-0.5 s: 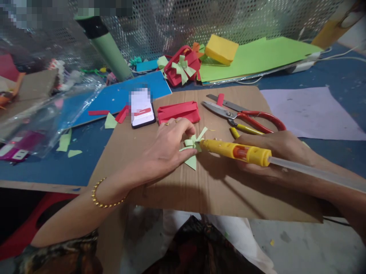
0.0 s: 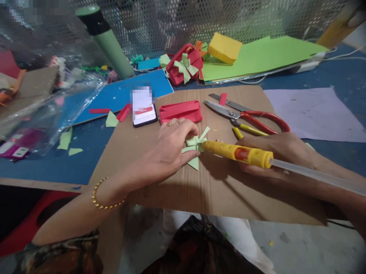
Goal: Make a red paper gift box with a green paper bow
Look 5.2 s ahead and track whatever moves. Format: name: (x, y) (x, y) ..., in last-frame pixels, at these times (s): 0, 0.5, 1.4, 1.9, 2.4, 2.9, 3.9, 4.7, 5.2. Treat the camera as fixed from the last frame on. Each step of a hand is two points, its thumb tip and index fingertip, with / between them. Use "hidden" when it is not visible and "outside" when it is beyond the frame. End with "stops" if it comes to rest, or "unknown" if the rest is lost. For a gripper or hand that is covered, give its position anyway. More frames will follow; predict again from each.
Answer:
yellow hot glue gun: (240, 155) (240, 155) (239, 156) (251, 146) (240, 148) (237, 149) (240, 147) stops
left hand: (195, 150)/(194, 141) (181, 140)/(199, 144) (185, 137)/(198, 146) (178, 131)/(194, 136) (176, 126)/(187, 131) (180, 127)/(189, 134) (180, 128)/(190, 134) stops
right hand: (233, 157)/(242, 163) (234, 160)/(242, 165) (235, 162)/(247, 167) (243, 152)/(257, 161) (236, 155)/(253, 161) (234, 153)/(250, 161) (235, 154)/(249, 161) (238, 152)/(252, 162) unknown

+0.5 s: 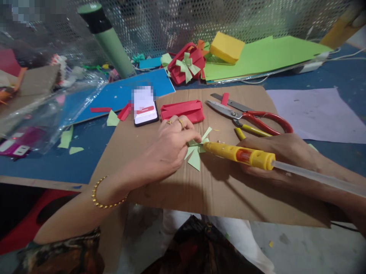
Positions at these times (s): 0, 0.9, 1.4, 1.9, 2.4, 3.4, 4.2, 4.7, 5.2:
yellow hot glue gun: (242, 156) (241, 157) (254, 147) (243, 148) (240, 149) (243, 148) stops
left hand: (182, 140)/(201, 144) (187, 137)/(199, 146) (180, 130)/(196, 136) (178, 126)/(189, 131) (181, 127)/(191, 134) stops
right hand: (237, 160)/(245, 166) (237, 162)/(249, 168) (246, 153)/(259, 162) (238, 155)/(256, 162) (236, 154)/(252, 162) (238, 155)/(252, 161) (241, 153)/(255, 163) unknown

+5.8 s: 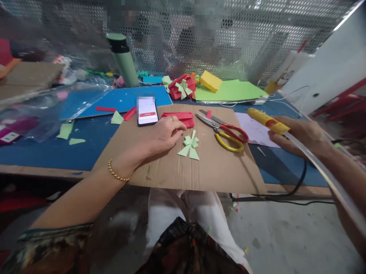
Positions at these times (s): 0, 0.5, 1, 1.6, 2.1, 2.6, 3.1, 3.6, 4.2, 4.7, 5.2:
yellow hot glue gun: (269, 123) (254, 129) (268, 134) stops
light green paper bow: (189, 145) (189, 145) (189, 145) (189, 145) (190, 146) (183, 143) (175, 136) (164, 128) (181, 133) stops
scissors with red and yellow handles: (221, 130) (221, 130) (219, 129) (229, 127) (224, 131) (216, 131) (227, 128) (242, 140) (238, 147) (241, 147) (246, 148)
left hand: (181, 131)/(186, 133) (185, 139)/(192, 138) (186, 132)/(184, 137) (178, 138)/(182, 138) (186, 155)/(177, 154) (173, 147)/(172, 149) (167, 140)/(164, 140) (156, 139)/(148, 133) (170, 144)/(166, 139) (172, 144)/(168, 139) (173, 144)/(169, 140)
right hand: (265, 134)/(259, 127) (262, 134)/(258, 121) (223, 134)/(221, 131) (226, 132)/(218, 125) (219, 136)/(216, 130) (215, 134)/(212, 129) (223, 134)/(212, 128) (238, 158)/(219, 140) (233, 162)/(216, 149) (233, 161)/(217, 148) (234, 160)/(221, 149)

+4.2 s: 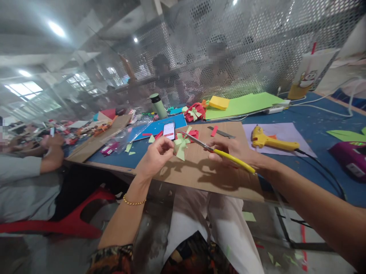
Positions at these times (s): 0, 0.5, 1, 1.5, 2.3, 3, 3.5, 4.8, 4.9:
light green paper bow: (181, 144) (183, 144) (183, 144) (184, 145) (182, 146) (188, 151) (199, 157) (202, 160) (202, 160)
left hand: (173, 151)/(171, 148) (174, 151)/(173, 148) (175, 151)/(173, 149) (182, 153)/(180, 143) (183, 149)/(175, 155) (189, 154)/(182, 158) (200, 163)/(195, 165) (200, 175)/(203, 173) (202, 176)/(207, 174)
right hand: (202, 160)/(207, 155) (202, 159)/(207, 154) (202, 158)/(209, 154) (202, 158)/(209, 155) (202, 160)/(208, 156) (217, 152)/(217, 149) (219, 155)/(222, 152) unknown

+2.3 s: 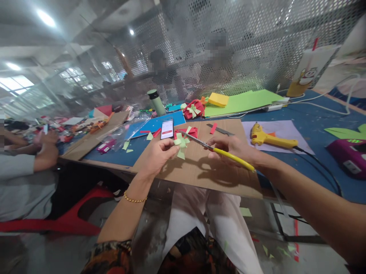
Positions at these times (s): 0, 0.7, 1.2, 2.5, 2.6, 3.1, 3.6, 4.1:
yellow hot glue gun: (269, 139) (269, 139) (269, 139) hidden hidden (230, 141) (239, 138) (226, 121)
light green paper bow: (181, 143) (187, 148) (198, 154) (201, 157) (201, 157) (209, 161) (207, 161) (205, 160)
scissors with red and yellow handles: (216, 150) (216, 148) (218, 150) (217, 152) (217, 152) (219, 153) (229, 141) (223, 139)
left hand: (181, 147)/(174, 153) (188, 152)/(181, 155) (199, 160)/(194, 162) (199, 172)/(202, 170) (201, 174)/(206, 172) (201, 160)/(203, 159) (201, 159)/(204, 162) (202, 145)/(200, 150)
right hand: (202, 158)/(207, 153) (216, 150)/(216, 146) (218, 153)/(221, 150) unknown

